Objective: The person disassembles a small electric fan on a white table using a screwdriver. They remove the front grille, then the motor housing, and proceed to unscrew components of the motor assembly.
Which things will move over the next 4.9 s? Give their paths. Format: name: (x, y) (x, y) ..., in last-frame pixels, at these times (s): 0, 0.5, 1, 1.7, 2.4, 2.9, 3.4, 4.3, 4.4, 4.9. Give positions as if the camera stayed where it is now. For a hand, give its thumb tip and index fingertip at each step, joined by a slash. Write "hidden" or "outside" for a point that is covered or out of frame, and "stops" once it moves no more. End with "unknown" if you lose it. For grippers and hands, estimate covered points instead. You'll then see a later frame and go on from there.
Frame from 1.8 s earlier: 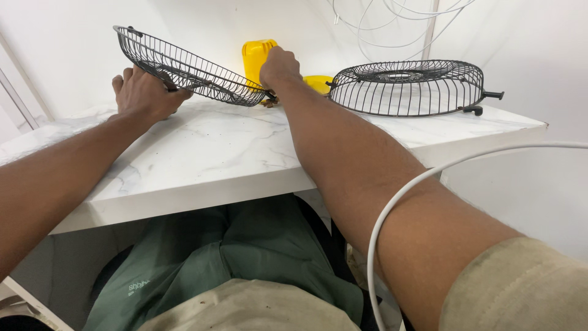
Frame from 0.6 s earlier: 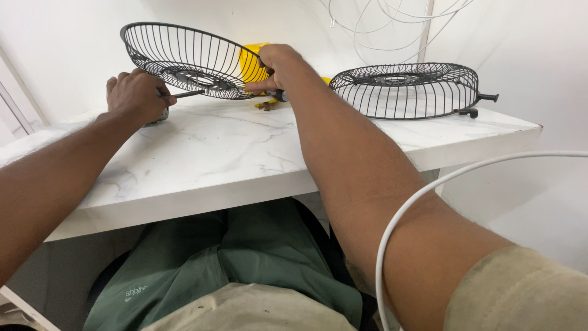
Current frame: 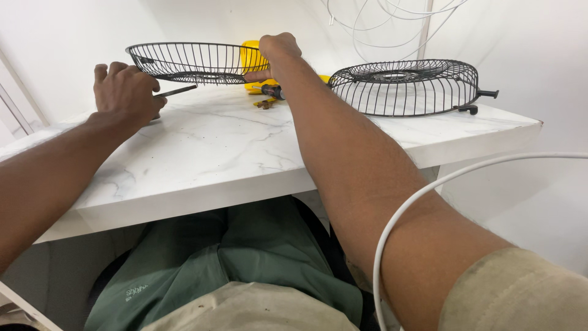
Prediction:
black wire fan grille with perforated hub: (198, 64) (200, 66) (201, 71) (199, 94) (202, 97) (201, 98) (195, 103) (193, 106) stops
gray metal fan motor: (154, 105) (124, 97) (115, 94) (125, 95) (96, 94) stops
left hand: (163, 104)/(156, 93) (149, 111)/(147, 99) (146, 110)/(142, 87) (128, 102)/(135, 87) (175, 85)/(177, 97) (186, 92)/(186, 96) (179, 111)/(187, 103) (180, 107)/(182, 103) stops
right hand: (265, 42)/(266, 48) (264, 44)/(264, 51) (262, 44)/(266, 52) (260, 52)/(266, 57) (259, 103)/(268, 100) (221, 71)/(220, 68) (206, 94)/(196, 90) (199, 98)/(186, 87) (200, 98)/(186, 86) (199, 100)/(187, 95)

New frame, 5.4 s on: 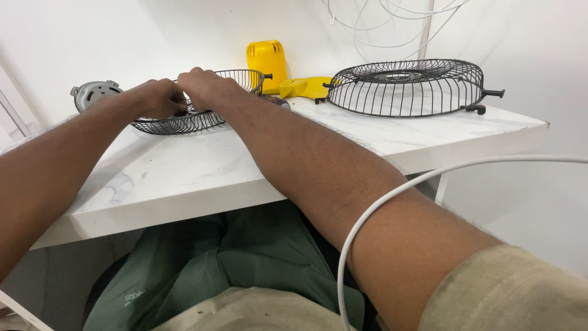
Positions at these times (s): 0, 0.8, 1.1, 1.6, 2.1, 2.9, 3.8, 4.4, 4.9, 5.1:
left hand: (182, 110)/(179, 110) (185, 110)/(171, 110) (182, 110)/(181, 105) (184, 109)/(177, 109) (185, 109)/(180, 107) (182, 96)/(184, 107) (186, 107)/(180, 109) (181, 103)/(172, 108) (179, 103)/(184, 98) (180, 106)/(184, 101)
right hand: (203, 104)/(187, 91) (202, 106)/(195, 94) (201, 106)/(195, 98) (204, 107)/(199, 101) (210, 103)/(201, 94) (217, 92)/(208, 77) (238, 78)/(241, 64) (244, 61)/(248, 55) (240, 52)/(246, 49) (239, 51)/(247, 47)

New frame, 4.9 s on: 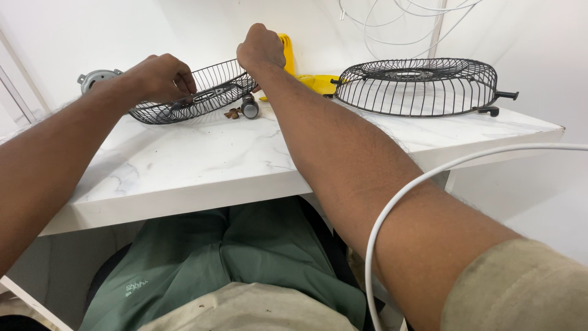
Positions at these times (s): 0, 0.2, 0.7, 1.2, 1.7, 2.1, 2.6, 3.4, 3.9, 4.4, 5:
black wire fan grille with perforated hub: (198, 94) (197, 93) (200, 95) (201, 91) (200, 91) (199, 93) (231, 60) (176, 41) (187, 56) (194, 52) (184, 59)
left hand: (183, 96)/(188, 92) (184, 99)/(188, 95) (186, 98)/(183, 100) (191, 96)/(184, 105) (191, 96)/(188, 98) (192, 91)/(186, 94) (173, 71)/(171, 80) (98, 44)/(157, 79) (109, 73)/(126, 67) (123, 90)/(148, 107) (117, 75)/(138, 100)
right hand: (247, 47)/(253, 44) (246, 45)/(254, 42) (246, 45)/(256, 43) (249, 41)/(258, 36) (251, 40)/(258, 41) (245, 68)/(253, 81) (280, 7)/(288, 17) (223, 15)/(212, 7) (233, 37)/(215, 17) (248, 35)/(236, 18) (236, 43)/(215, 24)

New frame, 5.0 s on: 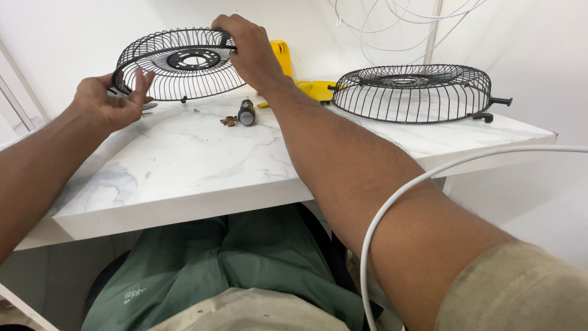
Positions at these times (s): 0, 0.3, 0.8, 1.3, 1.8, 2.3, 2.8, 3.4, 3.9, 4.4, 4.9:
black wire fan grille with perforated hub: (184, 63) (183, 63) (184, 68) (198, 53) (196, 55) (195, 54) (195, 55) (189, 64) (190, 69) (193, 81) (194, 86)
left hand: (117, 80)/(137, 104) (117, 85)/(138, 95) (123, 93)/(151, 102) (161, 99)/(148, 93) (183, 108)/(166, 122) (183, 93)/(181, 102) (211, 122)/(203, 110) (195, 115)/(195, 112) (173, 117)/(191, 110) (191, 120)/(194, 111) (208, 122)/(206, 113)
right hand: (235, 48)/(215, 29) (242, 52)/(224, 34) (238, 49)/(221, 36) (246, 36)/(237, 20) (241, 37)/(236, 23) (239, 36)/(232, 18) (238, 39)/(232, 25) (235, 58)/(234, 41) (228, 74)/(241, 47) (246, 82)/(246, 65) (241, 85)/(245, 74)

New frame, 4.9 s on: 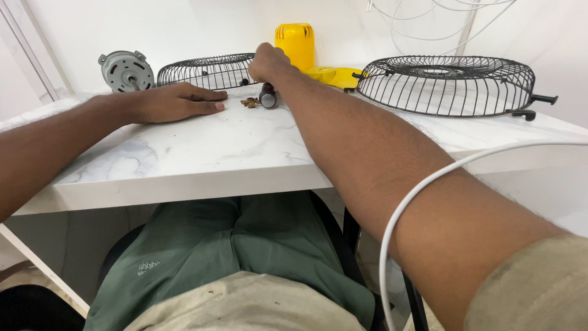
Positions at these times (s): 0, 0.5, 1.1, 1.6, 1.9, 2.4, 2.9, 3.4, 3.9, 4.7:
black wire fan grille with perforated hub: (211, 72) (208, 74) (221, 80) (212, 79) (212, 80) (215, 73) (210, 59) (209, 40) (206, 37) (216, 23)
left hand: (224, 107)/(222, 99) (216, 101)/(223, 98) (214, 95)/(205, 93) (195, 76)/(167, 93) (206, 98)/(187, 74) (202, 93)/(191, 64) (200, 99)/(176, 57) (204, 101)/(171, 77) (206, 98)/(173, 69) (211, 97)/(191, 56)
right hand: (259, 72)/(263, 61) (261, 84)/(258, 79) (266, 81)/(262, 70) (231, 75)/(239, 69) (239, 77)/(245, 72) (230, 75)/(246, 72) (228, 78)/(252, 63) (235, 80)/(252, 33) (245, 67)/(255, 47) (255, 72)/(261, 46)

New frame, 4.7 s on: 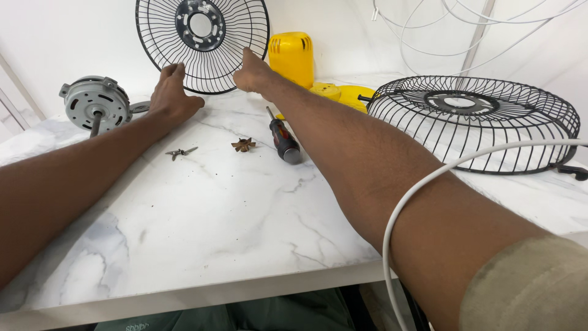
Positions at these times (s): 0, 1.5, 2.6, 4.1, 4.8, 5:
gray metal fan motor: (96, 105) (126, 94) (163, 92) stops
black and red screwdriver: (284, 139) (262, 113) hidden (221, 60) stops
left hand: (198, 104)/(177, 63) (153, 103)/(106, 86) (159, 58)/(163, 68) (144, 61)/(151, 71) (150, 65)/(156, 71) (150, 65)/(155, 71)
right hand: (243, 78)/(249, 52) (252, 101)/(253, 91) (224, 54)/(231, 62) (234, 74)/(232, 59) stops

